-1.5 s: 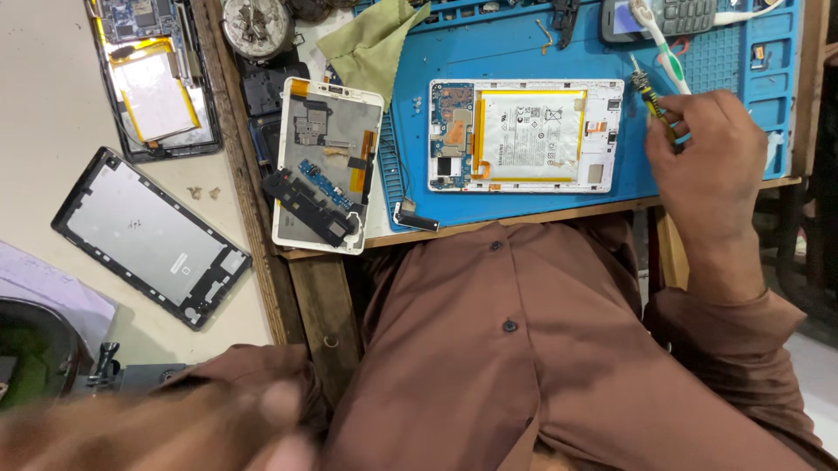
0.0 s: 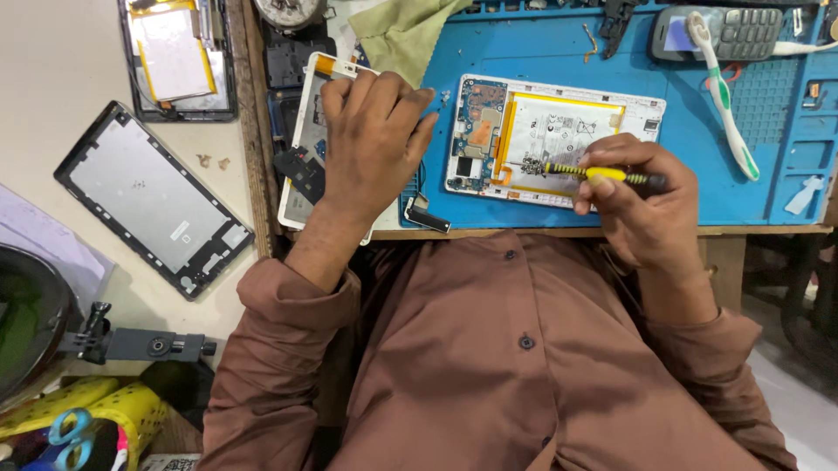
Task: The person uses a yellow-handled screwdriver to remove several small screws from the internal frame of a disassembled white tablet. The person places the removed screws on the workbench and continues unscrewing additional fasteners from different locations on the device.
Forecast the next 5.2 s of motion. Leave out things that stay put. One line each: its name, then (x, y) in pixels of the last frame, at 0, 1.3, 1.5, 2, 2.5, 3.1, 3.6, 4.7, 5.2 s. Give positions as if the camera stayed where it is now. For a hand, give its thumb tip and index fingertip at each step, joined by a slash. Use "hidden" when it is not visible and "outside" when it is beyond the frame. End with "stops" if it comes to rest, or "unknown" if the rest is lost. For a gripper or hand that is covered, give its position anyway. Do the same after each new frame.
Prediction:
yellow and black screwdriver: (602, 174) (609, 122) stops
left hand: (436, 119)/(429, 93) (437, 116)/(434, 102) (433, 112)/(433, 103) (425, 115)/(434, 105) (435, 121)/(436, 100) (441, 117)/(435, 108) stops
right hand: (601, 181)/(601, 165) (616, 128)/(653, 80) (613, 127)/(649, 82) (610, 125)/(647, 79) (608, 128)/(645, 82) (605, 127)/(643, 87) (605, 127)/(645, 80) stops

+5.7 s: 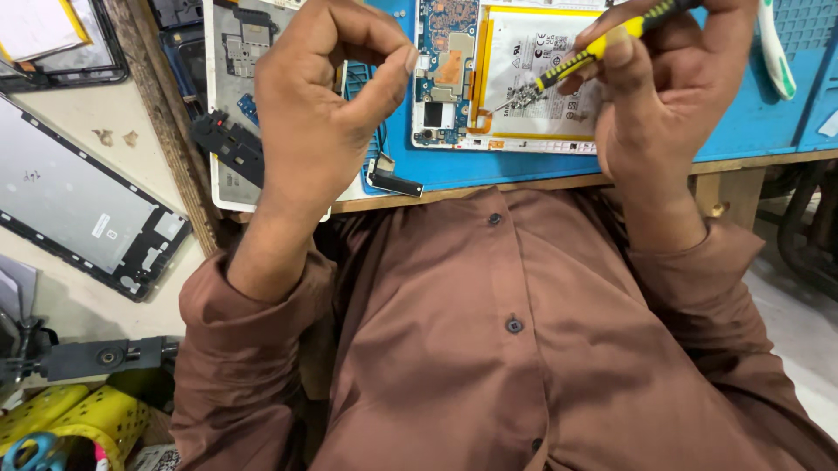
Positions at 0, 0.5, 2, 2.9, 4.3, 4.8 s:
yellow and black screwdriver: (611, 41) (674, 91) (596, 105) (608, 109) (602, 111) (609, 111)
left hand: (406, 58)/(383, 56) (452, 92)/(434, 70) (460, 89)/(447, 69) (464, 93)/(471, 71) (463, 93)/(457, 92) (458, 85)/(458, 79)
right hand: (620, 45)/outside (623, 121)/(738, 64) (583, 119)/(691, 76) (612, 120)/(738, 97) (610, 122)/(727, 98) (621, 124)/(740, 101)

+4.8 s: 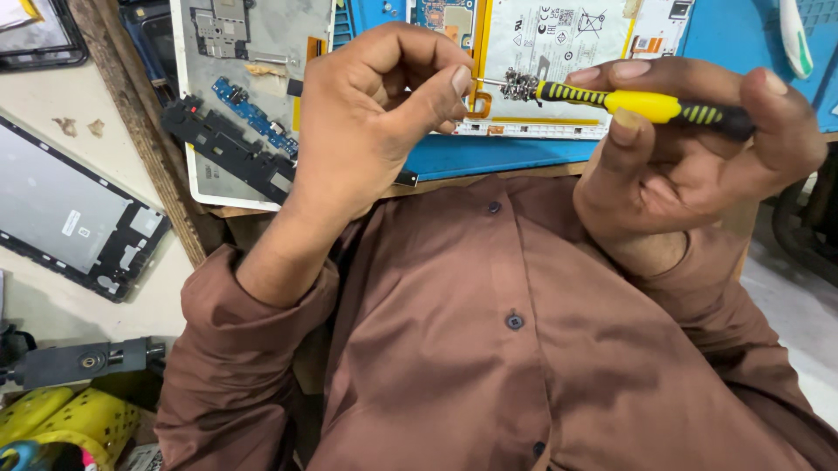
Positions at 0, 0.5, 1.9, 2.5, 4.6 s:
yellow and black screwdriver: (634, 105) (654, 119) (667, 110) (703, 29) (481, 23)
tiny screw: (473, 77) (478, 73) (490, 68) (511, 19) hidden
left hand: (460, 71)/(460, 63) (455, 68)/(472, 68) (465, 66)/(485, 68) (411, 34)/(436, 51) (402, 53)/(369, 35)
right hand: (645, 120)/(790, 98) (649, 128)/(791, 108) (636, 113)/(815, 91) (629, 60)/(835, 5) (542, 6)/outside

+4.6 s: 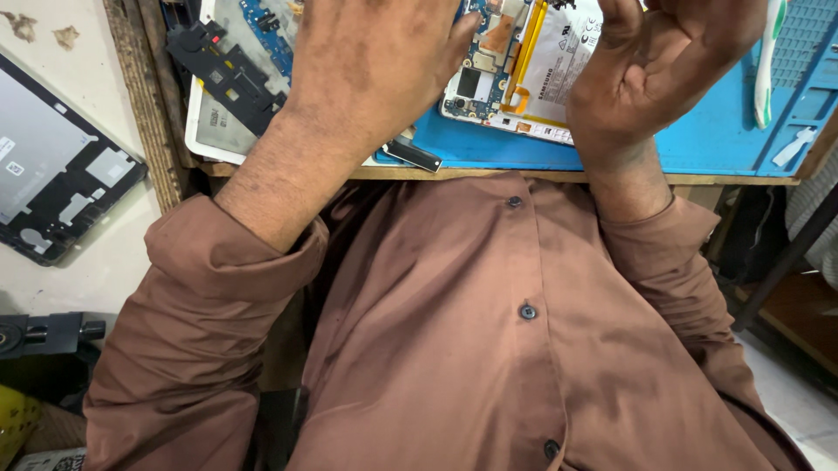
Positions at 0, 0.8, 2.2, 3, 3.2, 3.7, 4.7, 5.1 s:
yellow and black screwdriver: (560, 4) (560, 4) hidden outside outside outside outside outside
left hand: (463, 26)/(437, 0) (465, 25)/(436, 2) (474, 28)/outside (478, 21)/outside (481, 19)/outside (472, 12)/outside outside outside
right hand: (610, 3)/outside (607, 3)/outside (604, 2)/outside outside outside outside outside outside

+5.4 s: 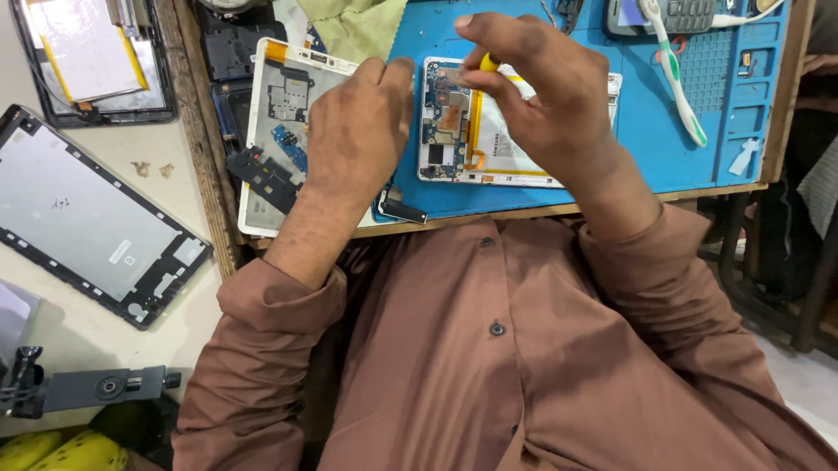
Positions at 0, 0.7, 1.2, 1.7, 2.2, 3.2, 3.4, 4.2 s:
yellow and black screwdriver: (488, 63) (501, 67) (502, 64) (508, 63) (506, 59) (497, 70) (490, 74) hidden
left hand: (404, 94)/(403, 74) (409, 87)/(409, 65) (419, 82)/(405, 74) (420, 80)/(405, 77) (420, 79)/(406, 78) (389, 75)/(379, 77) (393, 75)/(379, 73) (413, 75)/(402, 69)
right hand: (461, 73)/(466, 29) (493, 76)/(478, 33) (486, 73)/(491, 25) (486, 72)/(492, 22) (482, 69)/(490, 25) (486, 76)/(488, 43) (484, 76)/(480, 44) (593, 53)/(656, 24)

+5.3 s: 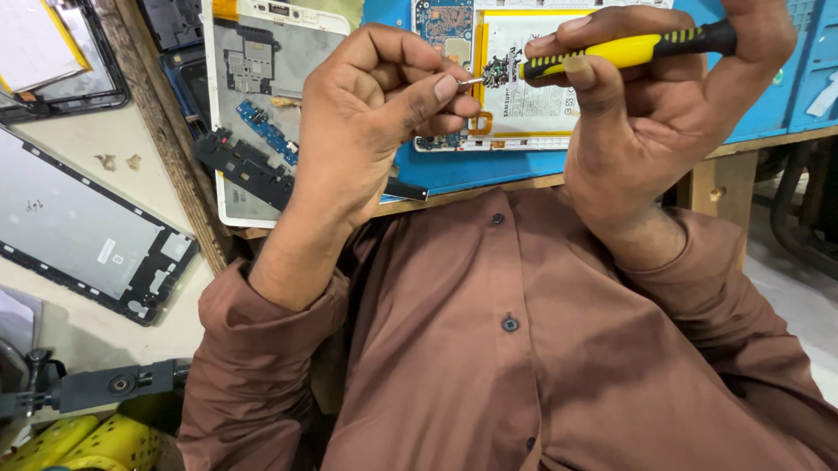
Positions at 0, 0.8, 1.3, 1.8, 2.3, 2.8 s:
yellow and black screwdriver: (615, 52) (624, 45) (622, 59) (626, 46) (519, 4) (433, 6)
left hand: (443, 75)/(432, 60) (441, 76)/(436, 62) (444, 78)/(439, 64) (443, 74)/(434, 59) (391, 60)/(376, 55) (397, 86)/(406, 58)
right hand: (569, 66)/(697, 4) (576, 56)/(694, 6) (581, 51)/outside (582, 47)/outside (551, 2)/outside outside

